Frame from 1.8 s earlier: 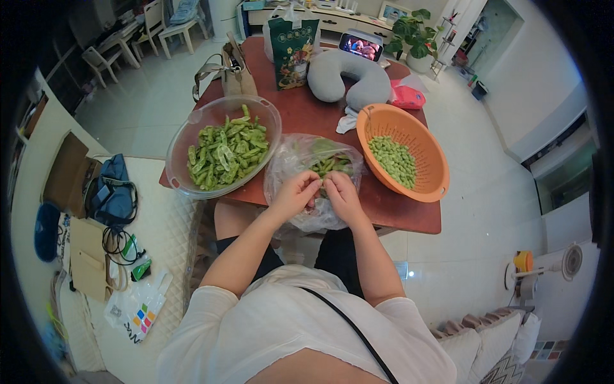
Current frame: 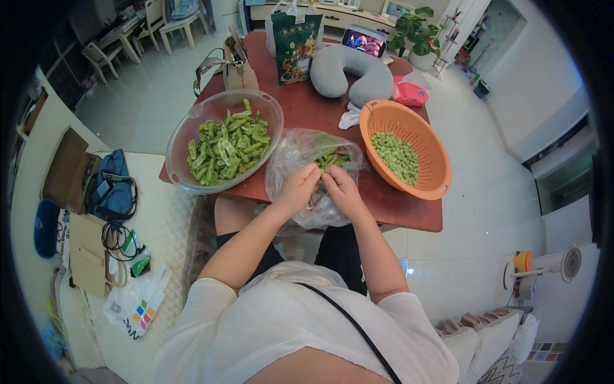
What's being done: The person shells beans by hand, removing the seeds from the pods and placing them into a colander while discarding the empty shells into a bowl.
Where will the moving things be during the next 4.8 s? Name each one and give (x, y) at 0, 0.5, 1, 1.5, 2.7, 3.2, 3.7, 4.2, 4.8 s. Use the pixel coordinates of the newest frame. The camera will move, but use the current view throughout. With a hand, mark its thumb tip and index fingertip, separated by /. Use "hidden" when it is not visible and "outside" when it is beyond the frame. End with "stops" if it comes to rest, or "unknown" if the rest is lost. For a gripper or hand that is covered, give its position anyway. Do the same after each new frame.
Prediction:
green bean pod: (321, 173) (319, 174) (320, 173) (321, 176) (318, 184) (318, 175) (211, 130) hidden hidden
left hand: (319, 170)/(317, 182) (315, 167)/(315, 180) (317, 169)/(318, 181) (317, 171)/(318, 183) (311, 167)/(312, 181) (312, 171)/(315, 179) (217, 135)/(215, 133) (230, 149)/(226, 144) (298, 187)/(300, 174)
right hand: (322, 178)/(324, 179) (321, 178)/(323, 177) (324, 179)/(327, 171) (324, 181)/(327, 173) (328, 199)/(330, 192) (331, 198)/(338, 188) (422, 161)/(430, 152) (355, 175)/(355, 171) (334, 161)/(332, 155)

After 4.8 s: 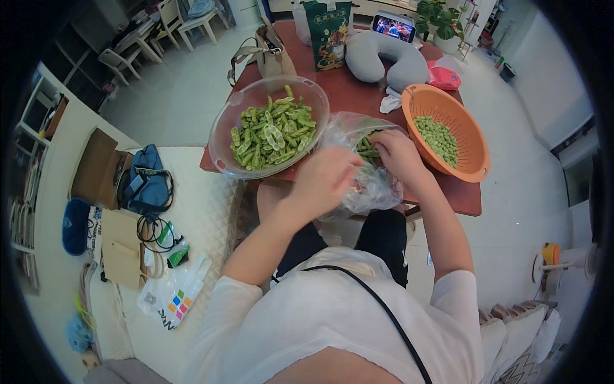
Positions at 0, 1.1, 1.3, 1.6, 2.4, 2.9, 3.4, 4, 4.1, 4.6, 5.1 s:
green bean pod: hidden (372, 153) (377, 157) (377, 161) (374, 158) (366, 162) (359, 163) (379, 153) (386, 150) (385, 156) (384, 156)
left hand: (349, 170)/(351, 157) (366, 162)/(370, 150) (370, 167)/(374, 158) (367, 171)/(370, 165) (370, 162)/(371, 160) (357, 148)/(364, 152) (360, 158)/(367, 161) (370, 171)/(373, 164) (348, 171)/(351, 160) (290, 184)/(288, 175) (269, 152)/(270, 141)
right hand: (379, 144)/(377, 138) (375, 159)/(379, 153) (380, 167)/(384, 160) (380, 173)/(388, 166) (380, 162)/(384, 160) (377, 175)/(381, 170) (325, 121)/(326, 104) (380, 154)/(383, 158) (383, 153)/(387, 159) stops

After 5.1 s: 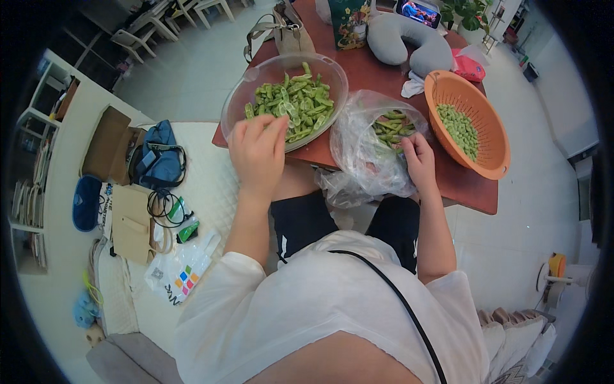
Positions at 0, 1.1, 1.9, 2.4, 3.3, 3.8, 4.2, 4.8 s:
green bean pod: (403, 142) (402, 145) (401, 143) (399, 140) (393, 141) stops
left hand: (284, 130)/(284, 119) (305, 148)/(308, 142) (285, 106)/(288, 101) (399, 153)/(399, 148) (394, 148)/(395, 156) (394, 151)/(398, 158) (390, 144)/(392, 154) (386, 137)/(390, 149)
right hand: (403, 140)/(407, 149) (403, 142)/(408, 150) (400, 142)/(405, 149) (401, 137)/(404, 142) (395, 138)/(397, 144) (398, 140)/(399, 147) (397, 138)/(398, 145) (397, 142)/(397, 134)

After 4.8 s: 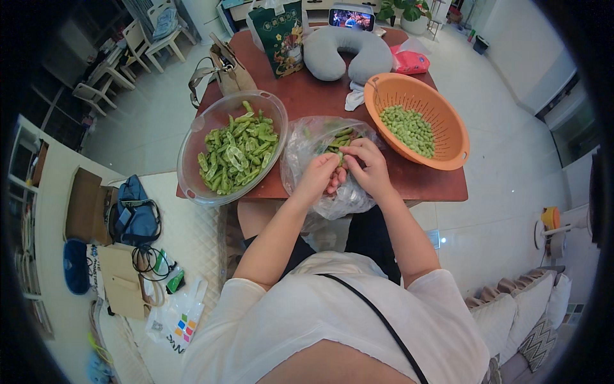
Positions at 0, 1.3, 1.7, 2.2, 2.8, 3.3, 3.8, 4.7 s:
left hand: (337, 155)/(343, 167) (347, 165)/(347, 172) (346, 165)/(348, 171) (345, 166)/(348, 172) (341, 161)/(345, 170) (337, 155)/(341, 169) (338, 158)/(342, 168) (340, 159)/(341, 173)
right hand: (348, 158)/(346, 150) (367, 157)/(365, 149) (436, 125)/(441, 109) (343, 161)/(345, 152) (347, 163)/(345, 160) (345, 163)/(347, 160) (346, 164)/(343, 155) (354, 162)/(359, 154)

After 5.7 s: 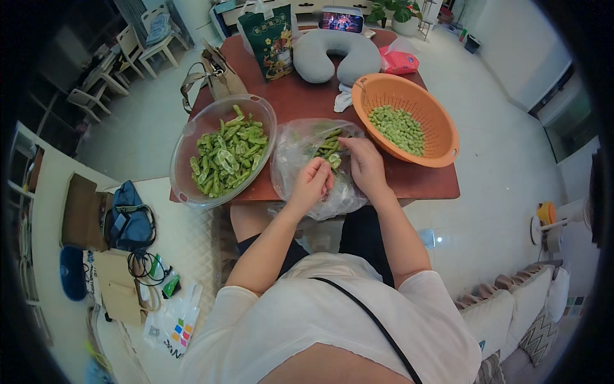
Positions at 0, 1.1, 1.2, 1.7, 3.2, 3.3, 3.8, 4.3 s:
green bean pod: hidden hidden hidden (336, 154) (339, 164) (337, 164) (329, 166) (331, 162)
left hand: (327, 163)/(328, 174) (293, 175)/(295, 162) (311, 181)/(314, 169) (328, 165)/(327, 155) (337, 176)/(338, 171) (335, 173)/(336, 169) (321, 158)/(333, 162) (323, 158)/(331, 163)
right hand: (350, 151)/(345, 141) (337, 152)/(336, 142) (334, 152)/(334, 143) (335, 165)/(338, 161) (340, 163)/(344, 167) (341, 163)/(345, 163) (337, 183)/(340, 178) (326, 141)/(321, 133)

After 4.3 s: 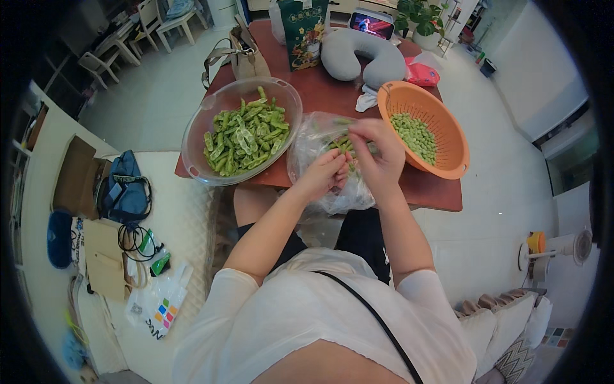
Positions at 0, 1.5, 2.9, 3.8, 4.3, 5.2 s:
left hand: (342, 153)/(348, 160) (350, 173)/(349, 186) (345, 163)/(350, 173) (345, 166)/(352, 171) (345, 170)/(354, 170) (342, 162)/(347, 167)
right hand: (355, 135)/(353, 128) (348, 165)/(352, 172) (350, 165)/(348, 149) (353, 164)/(356, 156) (429, 141)/(433, 135) (347, 166)/(346, 156)

